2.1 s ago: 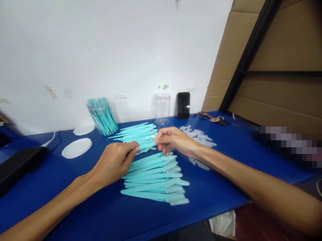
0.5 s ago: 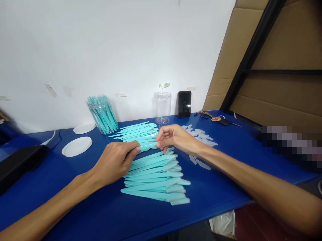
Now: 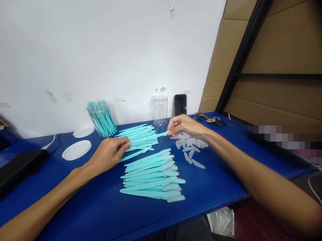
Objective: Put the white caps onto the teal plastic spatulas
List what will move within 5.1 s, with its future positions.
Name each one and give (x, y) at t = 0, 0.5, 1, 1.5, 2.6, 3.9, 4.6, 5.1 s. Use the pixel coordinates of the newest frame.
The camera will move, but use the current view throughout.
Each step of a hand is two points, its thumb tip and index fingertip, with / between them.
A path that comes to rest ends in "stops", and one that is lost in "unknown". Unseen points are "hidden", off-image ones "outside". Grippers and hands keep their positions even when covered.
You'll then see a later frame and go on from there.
teal plastic spatula: (152, 137) (151, 150) (144, 154) stops
translucent white cap: (167, 133) (164, 144) (159, 150) stops
translucent white cap: hidden hidden hidden hidden (185, 127) (157, 135) (153, 136) (154, 138)
left hand: (135, 146)/(126, 151) (133, 156)/(126, 155) (134, 153)/(128, 152) (133, 152)/(127, 152) (130, 145)/(132, 142) (132, 145)/(133, 143) stops
right hand: (168, 136)/(169, 132) (165, 144)/(166, 141) (160, 151)/(161, 151) (168, 128)/(166, 132) (184, 124)/(185, 120) (158, 133)/(161, 133) (157, 138)/(157, 135) (154, 135)/(157, 136)

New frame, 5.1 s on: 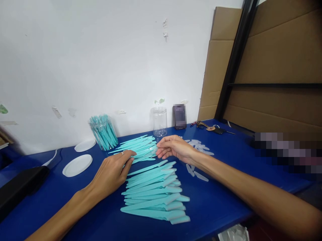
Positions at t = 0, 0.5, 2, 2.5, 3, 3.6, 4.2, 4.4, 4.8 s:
teal plastic spatula: (142, 154) (142, 154) (145, 166) stops
translucent white cap: (155, 149) (153, 149) (160, 160) stops
teal plastic spatula: hidden hidden (138, 160) (137, 160) (138, 158) (140, 152) stops
translucent white cap: hidden hidden (174, 148) (172, 146) (165, 146) (157, 146) (156, 147) (156, 147) (154, 150)
left hand: (135, 158)/(135, 157) (134, 158)/(137, 158) (135, 162)/(132, 159) (133, 163)/(130, 160) (136, 161)/(132, 159) (136, 153)/(129, 162) (136, 153)/(129, 161) (135, 153)/(129, 161) (135, 157)/(132, 163)
right hand: (155, 146)/(158, 148) (153, 148)/(159, 149) (179, 150)/(179, 151) (176, 149)/(177, 150) (167, 149)/(170, 150) (160, 146)/(162, 144) (159, 147)/(160, 145) (160, 147)/(161, 145) (157, 153)/(157, 150)

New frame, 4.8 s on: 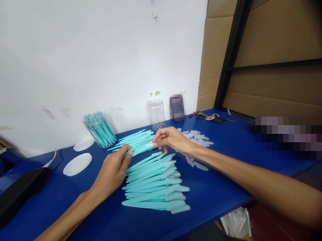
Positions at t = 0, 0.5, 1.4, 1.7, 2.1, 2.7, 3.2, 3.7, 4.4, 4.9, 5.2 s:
teal plastic spatula: (139, 149) (140, 149) (145, 159) (145, 159) (145, 159) (145, 159) hidden hidden hidden hidden hidden
translucent white cap: (151, 145) (152, 144) (158, 153) (158, 153) (158, 153) (158, 153) hidden hidden hidden hidden hidden
teal plastic spatula: hidden hidden (138, 151) (139, 152) (139, 153) (141, 149) (142, 147) (141, 147) (142, 149) (142, 152) (145, 155)
translucent white cap: hidden hidden hidden (178, 129) (177, 131) (170, 124) (155, 137) (152, 141) (150, 144) (150, 147) (157, 146)
left hand: (132, 152)/(130, 159) (134, 153)/(132, 160) (135, 154)/(134, 159) (135, 156)/(135, 159) (135, 157)/(137, 158) (134, 153)/(138, 154) (139, 155)/(138, 152) (138, 156)/(138, 154) (140, 155)/(138, 155) (135, 156)/(139, 157) (139, 156)/(134, 161)
right hand: (154, 147)/(154, 144) (154, 149)/(155, 148) (164, 141)/(165, 143) (174, 127)/(175, 123) (174, 132)/(174, 128) (166, 124)/(169, 125) (156, 141)/(157, 136) (154, 143)/(156, 139) (149, 147)/(152, 144) (149, 152)/(152, 148) (159, 148)/(159, 146)

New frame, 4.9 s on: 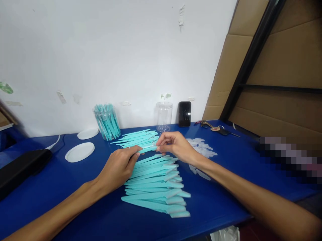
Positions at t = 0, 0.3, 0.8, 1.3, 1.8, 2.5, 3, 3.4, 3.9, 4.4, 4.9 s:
teal plastic spatula: (145, 150) (149, 153) (150, 158) (150, 158) (150, 158) hidden hidden hidden hidden hidden hidden
translucent white cap: (156, 147) (162, 147) (165, 154) (165, 154) (165, 154) hidden hidden hidden hidden hidden hidden
teal plastic spatula: hidden hidden (145, 150) (145, 150) (144, 149) (142, 145) (144, 146) (145, 148) (146, 150) (145, 149) (149, 158)
translucent white cap: hidden hidden hidden (180, 141) (179, 141) (168, 133) (164, 133) (161, 137) (159, 140) (161, 141) (166, 151)
left hand: (140, 152)/(142, 154) (143, 154)/(136, 157) (139, 151)/(138, 153) (136, 150)/(133, 150) (137, 150)/(132, 152) (134, 144)/(130, 151) (138, 145)/(131, 153) (139, 146)/(133, 154) (137, 148)/(133, 156) (137, 146)/(132, 153) (127, 140)/(123, 141)
right hand: (155, 150)/(159, 147) (165, 149)/(165, 147) (173, 137)/(173, 140) (184, 141)/(184, 138) (182, 141)/(185, 142) (168, 131)/(171, 133) (167, 135)/(167, 132) (164, 138)/(165, 136) (161, 143)/(163, 139) (164, 141)/(166, 141) (170, 151)/(171, 152)

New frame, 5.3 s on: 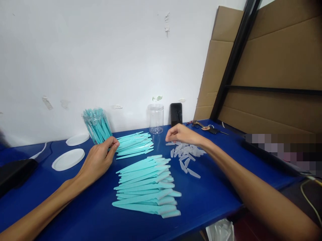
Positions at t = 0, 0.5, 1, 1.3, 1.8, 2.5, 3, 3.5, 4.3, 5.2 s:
teal plastic spatula: (129, 140) (131, 142) (135, 146) (136, 148) (136, 145) (136, 146) (138, 150) (145, 162) (141, 162) (141, 162)
translucent white cap: (170, 144) (168, 144) (155, 142) (153, 144) (155, 140) (152, 143) (150, 146) (160, 157) stops
left hand: (123, 143)/(117, 149) (123, 145)/(119, 152) (127, 149)/(122, 157) (127, 150)/(123, 157) (125, 149)/(122, 156) (126, 149)/(122, 156) (129, 152)/(126, 161) (134, 159)/(130, 167) (128, 157)/(125, 155) (128, 157)/(125, 154)
right hand: (166, 142)/(168, 145) (163, 144)/(163, 140) (155, 144)/(157, 146) (153, 147)/(156, 148) (157, 141)/(158, 139) (153, 144)/(155, 142) (149, 152)/(153, 147) (161, 156)/(162, 155) (171, 143)/(173, 141) (166, 139)/(167, 137)

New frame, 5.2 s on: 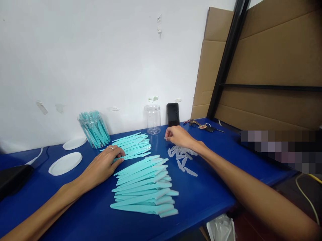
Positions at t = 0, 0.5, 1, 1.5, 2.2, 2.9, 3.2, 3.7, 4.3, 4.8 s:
teal plastic spatula: (134, 156) (134, 156) (132, 151) (132, 150) (132, 146) (134, 146) (136, 147) (138, 148) (138, 163) (139, 164)
translucent white cap: (167, 139) (163, 136) (160, 136) (157, 138) (157, 136) (153, 138) (151, 141) (152, 143) (154, 153) (155, 157)
teal plastic spatula: hidden hidden hidden hidden hidden (132, 144) (133, 144) (135, 145) (119, 135) (121, 137)
left hand: (125, 159)/(123, 156) (126, 160)/(123, 157) (124, 162)/(121, 158) (124, 160)/(121, 157) (127, 153)/(122, 155) (129, 153)/(122, 160) (131, 154)/(123, 163) (130, 153)/(120, 163) (116, 141)/(117, 147) (119, 144)/(119, 151)
right hand: (163, 139)/(164, 137) (163, 139)/(160, 137) (159, 139)/(160, 138) (156, 140)/(160, 139) (158, 134)/(160, 136) (158, 137)/(157, 136) (155, 141)/(154, 140) (154, 142)/(155, 144) (158, 151)/(158, 154) (163, 147)/(168, 149)

